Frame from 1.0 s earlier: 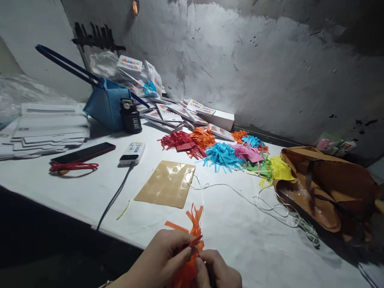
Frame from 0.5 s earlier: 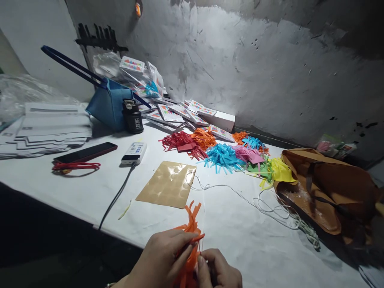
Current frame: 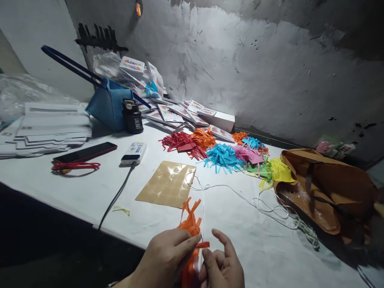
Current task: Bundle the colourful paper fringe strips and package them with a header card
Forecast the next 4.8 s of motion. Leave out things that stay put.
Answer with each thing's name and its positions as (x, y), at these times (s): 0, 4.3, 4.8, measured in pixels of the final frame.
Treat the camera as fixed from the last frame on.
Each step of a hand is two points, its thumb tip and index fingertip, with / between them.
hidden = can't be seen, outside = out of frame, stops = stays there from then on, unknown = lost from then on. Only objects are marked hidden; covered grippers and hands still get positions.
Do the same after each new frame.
bundle of multicoloured paper fringe tassels: (190, 244) (174, 167) (177, 190)
white string: hidden (228, 169) (240, 198)
left hand: (195, 243)/(201, 240) (167, 168)/(174, 174) (191, 165)/(187, 165)

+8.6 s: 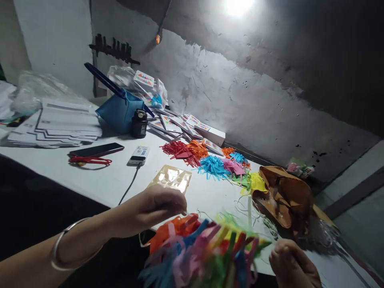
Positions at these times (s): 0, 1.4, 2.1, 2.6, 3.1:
bundle of multicoloured paper fringe tassels: (201, 252) (212, 210) (214, 218) (182, 200) (196, 214)
white string: (265, 238) (228, 216) (231, 218) (235, 224) (229, 233)
left hand: (183, 206)/(183, 214) (209, 222)/(217, 225) (221, 218)/(224, 220) (190, 167)/(187, 171) (218, 200)/(213, 209)

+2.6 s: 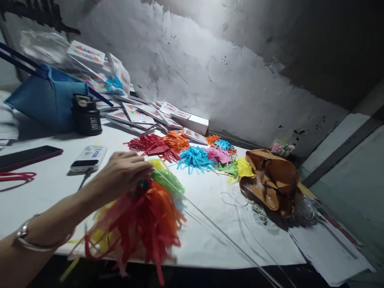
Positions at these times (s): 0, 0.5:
bundle of multicoloured paper fringe tassels: (144, 216) (159, 238)
white string: (219, 230) (208, 254)
left hand: (152, 169)/(150, 175) (192, 209)/(186, 223)

